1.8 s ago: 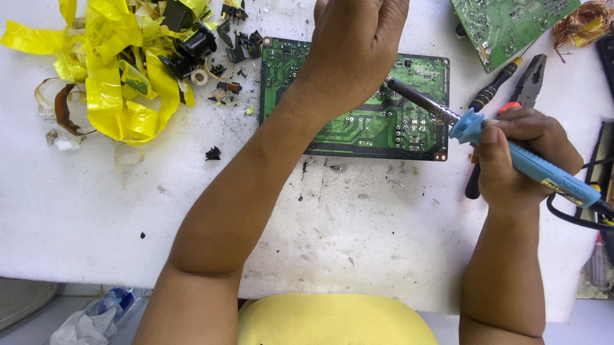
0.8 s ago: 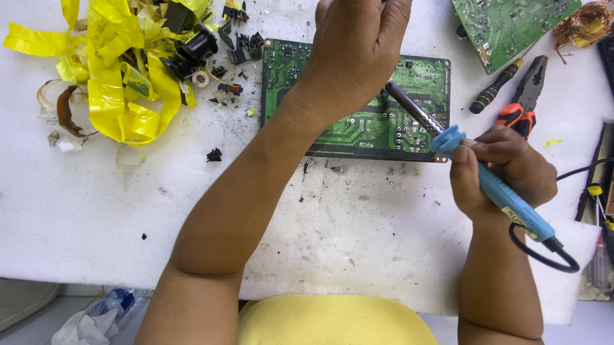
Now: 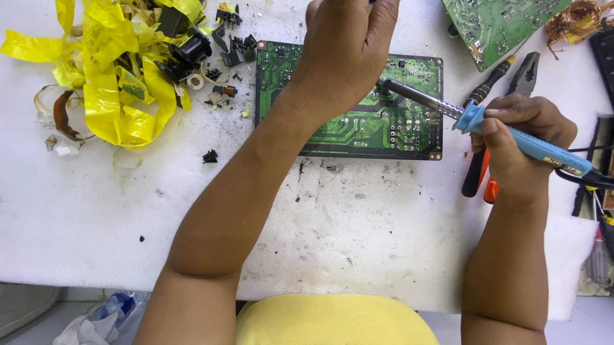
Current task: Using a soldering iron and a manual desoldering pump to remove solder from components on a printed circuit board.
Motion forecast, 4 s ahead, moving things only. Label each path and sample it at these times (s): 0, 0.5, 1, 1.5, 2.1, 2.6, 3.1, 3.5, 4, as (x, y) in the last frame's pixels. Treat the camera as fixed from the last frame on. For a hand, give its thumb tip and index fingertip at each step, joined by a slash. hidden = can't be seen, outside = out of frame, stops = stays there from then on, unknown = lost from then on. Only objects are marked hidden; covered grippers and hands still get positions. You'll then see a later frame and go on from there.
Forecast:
blue soldering iron: (472, 120) (471, 121) (471, 121) (468, 125) (468, 124) (467, 125) (465, 126) (504, 113) (527, 107)
blue and silver desoldering pump: hidden outside (353, 30) (349, 26) (350, 24) (350, 26) (348, 22) (354, 6) (319, 16)
left hand: outside/(389, 9) outside outside outside outside outside outside outside outside
right hand: (484, 120)/(489, 117) (484, 119)/(492, 122) (483, 122)/(488, 121) (481, 126)/(486, 125) (481, 124)/(486, 125) (482, 127)/(488, 128) (480, 127)/(487, 128) (534, 110)/(536, 127) (561, 106)/(558, 120)

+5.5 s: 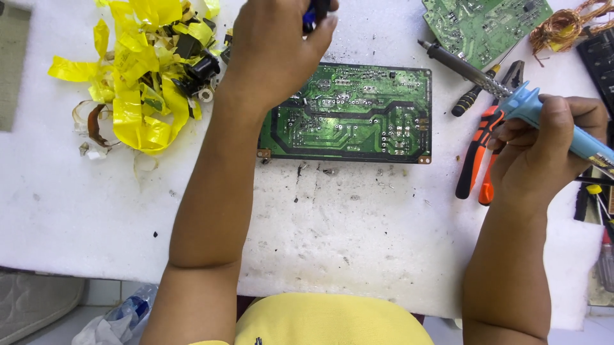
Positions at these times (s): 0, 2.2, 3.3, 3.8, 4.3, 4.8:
blue soldering iron: (523, 103) outside (519, 96) (480, 96) (482, 99) (474, 101)
blue and silver desoldering pump: (312, 17) outside (313, 156) (274, 15) (295, 17) (319, 23)
green circuit board with dark border: (344, 112) (371, 92) (352, 99) stops
left hand: (332, 20)/(321, 18) (351, 30)/(359, 33) (338, 140)/(335, 157) outside outside (343, 14)/outside
right hand: (554, 102)/(553, 111) outside (557, 94)/(539, 99) (525, 97)/(502, 90) (510, 97)/(505, 98) (500, 92)/(493, 96)

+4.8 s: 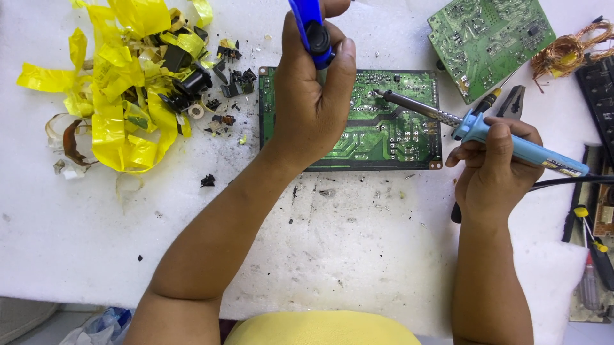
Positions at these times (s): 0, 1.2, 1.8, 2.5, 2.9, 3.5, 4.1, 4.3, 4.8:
blue soldering iron: (473, 129) (461, 125) (449, 129) (441, 133) (430, 131) (433, 132) (414, 142) (420, 141) (438, 132)
blue and silver desoldering pump: (320, 54) (320, 46) (324, 46) (328, 46) (323, 42) (327, 42) (329, 48) stops
left hand: (347, 47)/(341, 11) (346, 38)/(336, 3) (349, 39)/(343, 4) (354, 41)/(342, 7) (348, 39)/(340, 16) (350, 40)/(348, 24) (350, 45)/(350, 34) stops
right hand: (501, 124)/(492, 126) (484, 127)/(478, 121) (474, 128)/(469, 123) (459, 134)/(461, 132) (439, 129)/(453, 134) (445, 129)/(457, 137) (421, 146)/(438, 147) (426, 142)/(446, 145) (445, 135)/(458, 131)

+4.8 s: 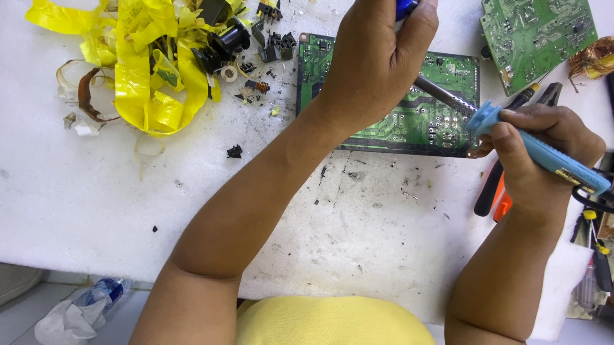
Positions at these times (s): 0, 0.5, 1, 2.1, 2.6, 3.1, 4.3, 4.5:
blue soldering iron: (485, 120) (492, 114) (479, 122) (469, 128) (466, 129) (472, 128) (478, 124) (485, 119)
blue and silver desoldering pump: (405, 10) (403, 12) (404, 8) (402, 6) (403, 6) hidden outside outside
right hand: (494, 123)/(507, 120) (505, 113)/(510, 114) (485, 123)/(502, 128) (474, 134)/(490, 136) (470, 136)/(487, 138) (476, 135)/(492, 136) (485, 132)/(497, 126) (494, 124)/(506, 120)

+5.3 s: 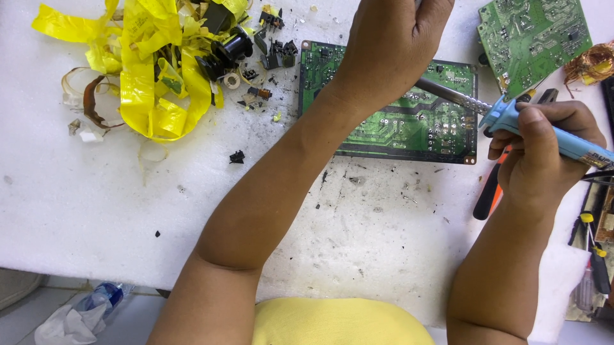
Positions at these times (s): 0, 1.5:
blue soldering iron: (502, 116) (482, 128)
right hand: (527, 113)/(531, 123) (494, 129)/(504, 130)

